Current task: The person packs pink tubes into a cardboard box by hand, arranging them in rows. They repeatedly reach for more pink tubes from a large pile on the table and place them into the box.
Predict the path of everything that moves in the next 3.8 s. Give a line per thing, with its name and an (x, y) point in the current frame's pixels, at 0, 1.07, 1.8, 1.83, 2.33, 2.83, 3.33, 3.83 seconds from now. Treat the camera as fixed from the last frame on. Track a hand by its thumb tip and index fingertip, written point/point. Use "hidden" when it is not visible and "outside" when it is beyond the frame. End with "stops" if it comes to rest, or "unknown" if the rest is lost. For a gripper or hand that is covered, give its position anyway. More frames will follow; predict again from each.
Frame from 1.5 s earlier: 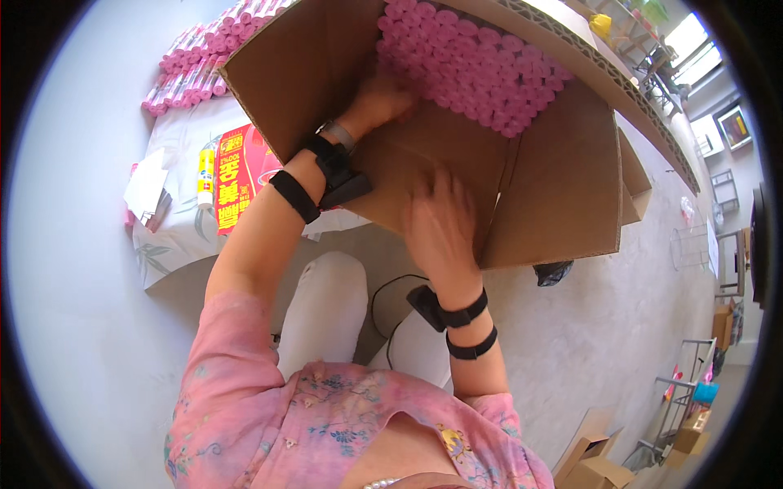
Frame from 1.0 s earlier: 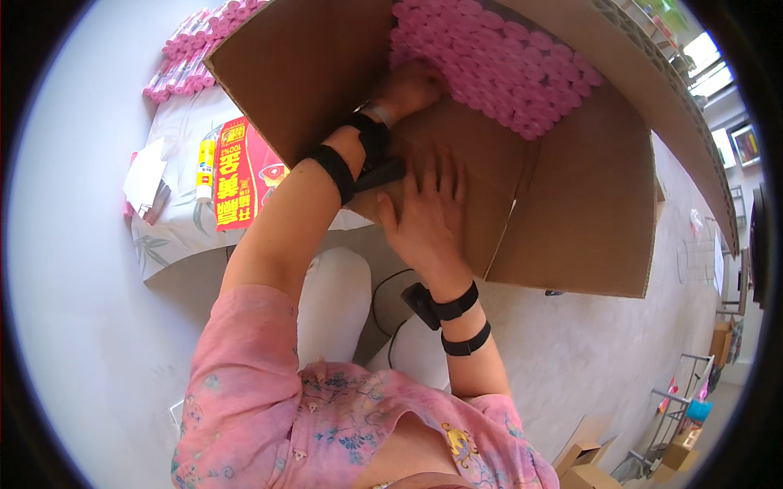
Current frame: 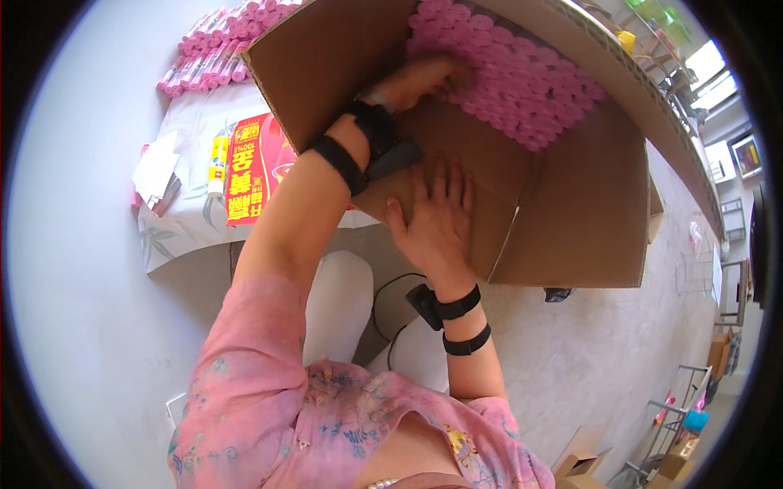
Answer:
left hand: (465, 82)/(468, 90) (449, 29)/(472, 45) (511, 56)/(525, 59) (507, 56)/(518, 55) (528, 82)/(546, 85) (550, 112)/(558, 111) (534, 122)/(546, 123) (514, 149)/(521, 145)
right hand: (395, 200)/(424, 159) (393, 198)/(420, 163) (393, 200)/(421, 173) (390, 199)/(418, 172) (388, 201)/(413, 174) (385, 203)/(407, 183) (387, 204)/(412, 192) (389, 199)/(413, 171)

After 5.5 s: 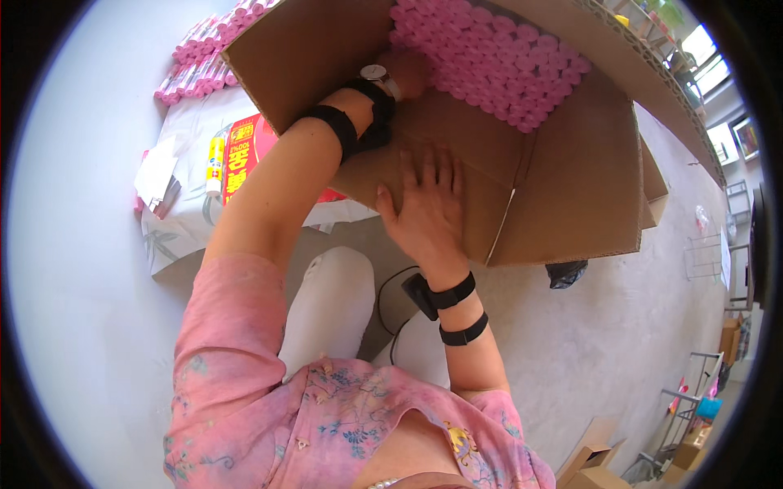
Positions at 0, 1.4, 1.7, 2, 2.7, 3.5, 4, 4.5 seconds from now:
left hand: (417, 83)/(414, 74) (437, 60)/(437, 54) (423, 41)/(424, 34) (507, 60)/(518, 48) (572, 78)/(588, 71) (567, 71)/(577, 65) (531, 135)/(537, 117) (193, 78)/(199, 69)
right hand: (386, 188)/(411, 147) (402, 190)/(427, 154) (390, 189)/(414, 149) (392, 191)/(418, 154) (388, 190)/(416, 150) (392, 194)/(414, 152) (409, 206)/(419, 177) (402, 195)/(416, 155)

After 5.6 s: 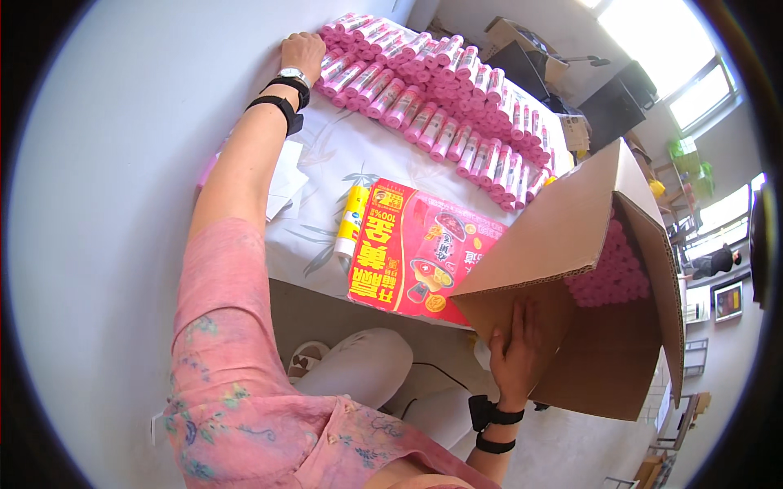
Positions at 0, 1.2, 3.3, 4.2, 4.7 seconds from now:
pink tube with white label: hidden hidden (547, 277) (539, 274) (600, 305)
left hand: (310, 53)/(308, 44) (332, 71)/(322, 46) (521, 308)/(555, 281) (528, 272)/(527, 251) (585, 300)/(591, 294)
right hand: (498, 332)/(521, 301) (495, 332)/(520, 301) (537, 326)/(552, 308) stops

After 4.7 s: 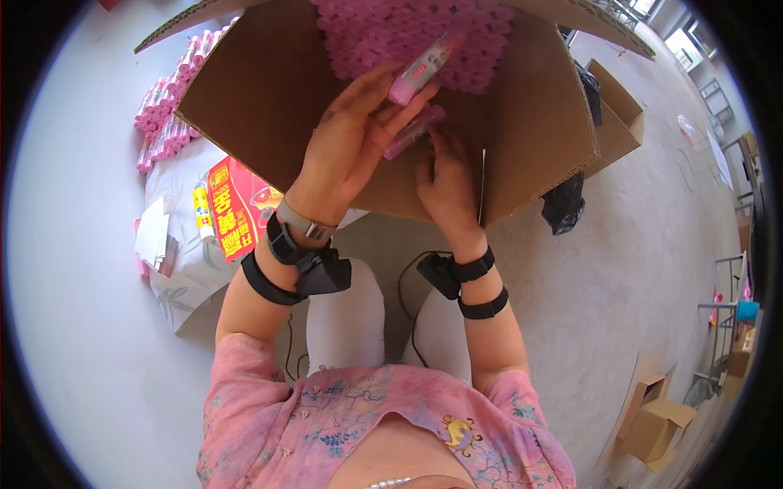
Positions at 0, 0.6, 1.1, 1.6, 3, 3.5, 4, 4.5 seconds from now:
pink tube with white label: (422, 68) (381, 69) (350, 72) (332, 78) (336, 90) (338, 103) stops
left hand: (382, 83)/(400, 70) (419, 17)/(432, 7) (343, 94)/(342, 83) (326, 112)/(320, 98) (328, 127)/(332, 112) (327, 144)/(333, 128) (326, 135)/(332, 120) (329, 137)/(337, 121)
right hand: (431, 155)/(432, 126) (421, 154)/(426, 122) (442, 49)/(459, 18) outside outside outside outside outside

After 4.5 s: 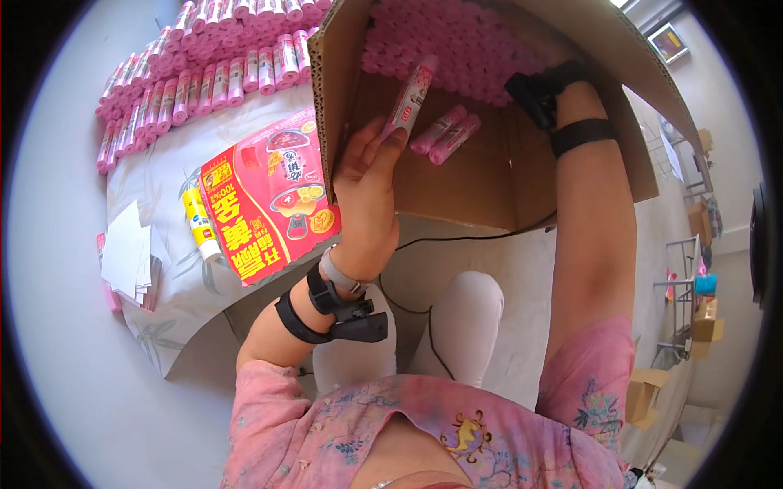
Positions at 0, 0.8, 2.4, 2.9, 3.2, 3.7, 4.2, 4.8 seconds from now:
pink tube with white label: (410, 101) (399, 92) (485, 39) hidden hidden hidden hidden hidden
left hand: (397, 137)/(395, 120) (389, 120)/(376, 105) (474, 62)/(463, 53) (549, 28)/(544, 24) (565, 35)/(559, 21) (530, 34)/(532, 25) (565, 33)/(567, 26) (553, 36)/(559, 27)
right hand: outside (460, 3)/(481, 1) (518, 17)/(537, 5) (512, 192)/(530, 152) (511, 222)/(523, 189) (549, 182)/(551, 175) (553, 192)/(546, 210) (551, 198)/(545, 211)

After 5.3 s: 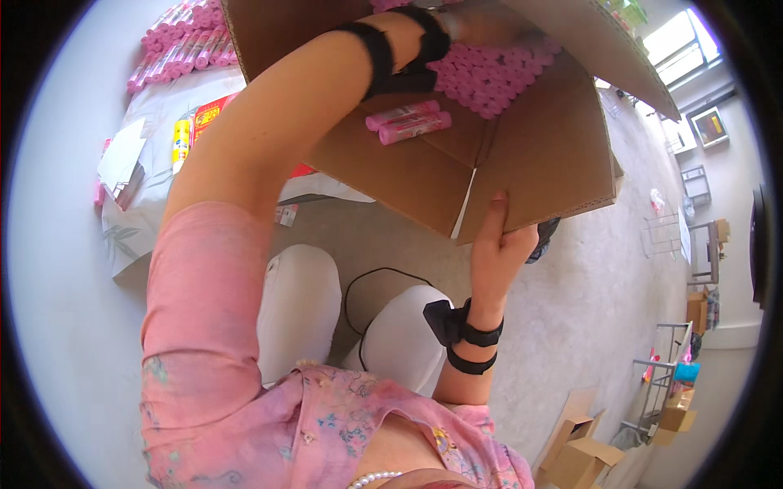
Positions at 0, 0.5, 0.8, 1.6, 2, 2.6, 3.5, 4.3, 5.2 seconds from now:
pink tube with white label: (403, 115) (420, 110) (421, 99) hidden hidden hidden hidden hidden hidden
pink tube with white label: (415, 127) (428, 124) (430, 109) hidden hidden hidden hidden hidden hidden
left hand: (548, 47)/(558, 40) (409, 143)/(416, 105) (406, 129)/(417, 96) (549, 17)/(556, 12) (521, 33)/(528, 14) (531, 34)/(532, 27) (539, 36)/(539, 29) (538, 47)/(560, 33) (345, 151)/(374, 135)

